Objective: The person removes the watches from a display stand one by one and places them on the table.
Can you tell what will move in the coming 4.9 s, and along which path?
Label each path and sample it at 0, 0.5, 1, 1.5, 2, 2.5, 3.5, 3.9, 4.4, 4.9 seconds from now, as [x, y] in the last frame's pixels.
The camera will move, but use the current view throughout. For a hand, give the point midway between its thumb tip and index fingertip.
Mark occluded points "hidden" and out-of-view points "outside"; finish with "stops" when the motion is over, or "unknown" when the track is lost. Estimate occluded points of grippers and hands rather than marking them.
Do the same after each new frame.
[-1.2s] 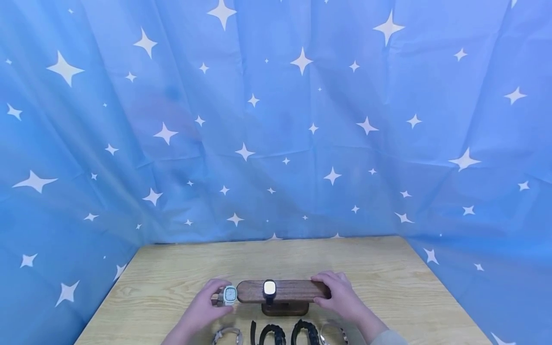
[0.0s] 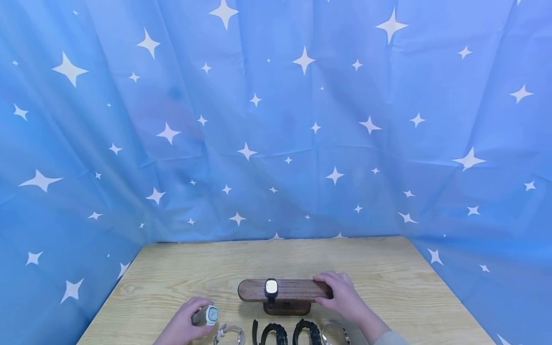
pale mint digital watch: [209, 315] [206, 326] [206, 326] [201, 325] stops
black square-faced watch: [271, 288] [271, 288] [271, 288] [271, 288] [271, 288] [271, 288] [271, 288] [270, 288] [269, 288] [257, 287]
left hand: [221, 317] [219, 327] [219, 327] [227, 309] [240, 294] [258, 287] [280, 290] [281, 291] [281, 291] [269, 290]

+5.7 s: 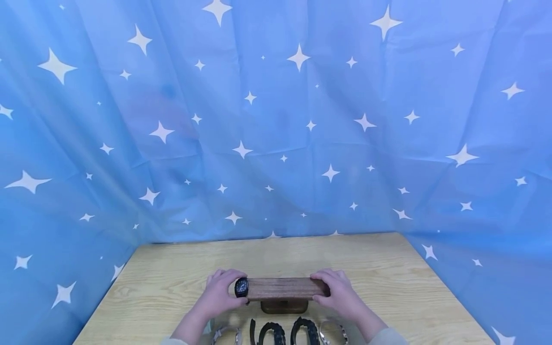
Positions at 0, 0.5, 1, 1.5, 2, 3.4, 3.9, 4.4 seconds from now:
black square-faced watch: [241, 287] [241, 287] [244, 286] [236, 287] [222, 289] [168, 320] [169, 327] [169, 328]
left hand: [254, 288] [254, 289] [253, 289] [244, 289] [231, 289] [176, 321] [179, 328] [181, 330]

